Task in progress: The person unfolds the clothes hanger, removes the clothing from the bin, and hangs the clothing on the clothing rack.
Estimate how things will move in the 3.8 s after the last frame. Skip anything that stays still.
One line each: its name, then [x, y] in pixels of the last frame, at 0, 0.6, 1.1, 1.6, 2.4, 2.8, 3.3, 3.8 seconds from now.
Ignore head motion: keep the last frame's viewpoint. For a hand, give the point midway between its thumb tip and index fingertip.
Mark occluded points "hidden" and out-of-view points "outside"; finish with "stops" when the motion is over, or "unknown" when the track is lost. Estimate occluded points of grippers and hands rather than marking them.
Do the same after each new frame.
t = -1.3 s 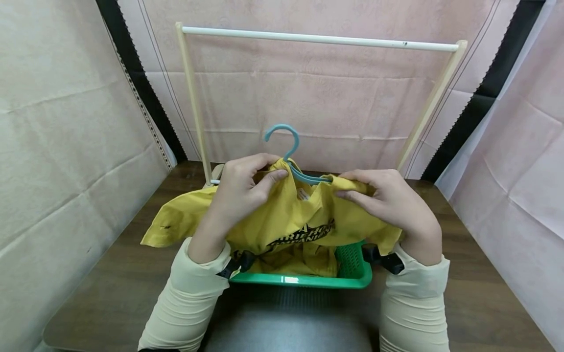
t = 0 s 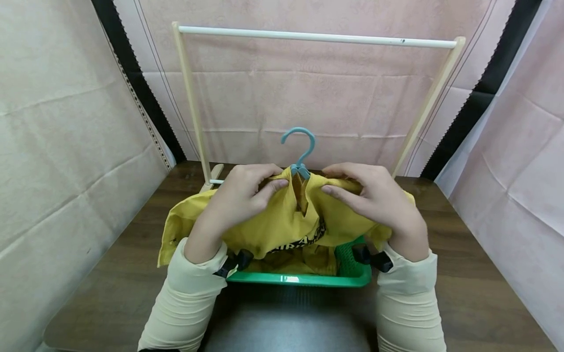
yellow printed T-shirt: [292, 228] [292, 229] [291, 229] [289, 229] [294, 217] [297, 205] [304, 186] [304, 175]
blue folding clothes hanger: [298, 167] [298, 170] [297, 171] [294, 170] [315, 145] [329, 129] [339, 97] [334, 78]
left hand: [284, 186] [284, 187] [286, 186] [282, 184] [266, 163] [256, 166] [256, 171] [256, 172]
right hand: [322, 185] [320, 190] [311, 189] [334, 195] [348, 175] [356, 162] [366, 129] [364, 107]

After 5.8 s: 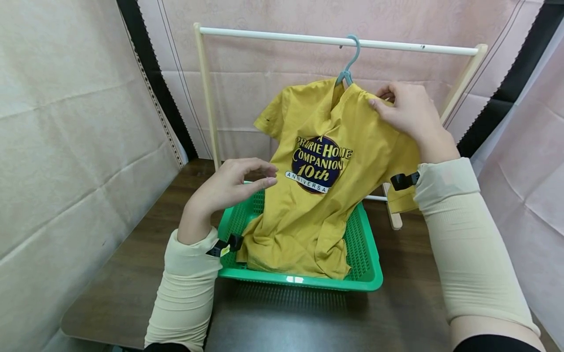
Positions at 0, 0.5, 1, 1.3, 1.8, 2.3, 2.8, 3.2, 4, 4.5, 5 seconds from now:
yellow printed T-shirt: [320, 170] [321, 170] [321, 170] [321, 170] [320, 171] [321, 169] [322, 159] [322, 158] [323, 161] stops
left hand: [274, 178] [277, 176] [285, 168] [277, 185] [275, 193] [272, 185] [268, 142] [269, 143] [274, 190] [270, 196] [270, 191]
right hand: [373, 97] [356, 113] [330, 175] [329, 195] [340, 203] [344, 195] [365, 159] [359, 161] [326, 187] [327, 199] [331, 195]

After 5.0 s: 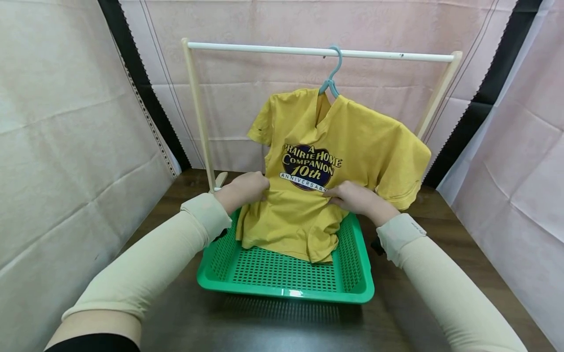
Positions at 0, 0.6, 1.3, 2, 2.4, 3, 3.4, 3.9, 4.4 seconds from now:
yellow printed T-shirt: [315, 169] [315, 164] [318, 165] [317, 165] [317, 165] [318, 163] [319, 155] stops
left hand: [263, 198] [263, 173] [268, 192] [268, 203] [267, 201] [266, 193] [265, 173] [264, 156] [268, 168]
right hand: [323, 200] [330, 180] [324, 185] [314, 207] [315, 206] [321, 199] [326, 180] [327, 163] [325, 170]

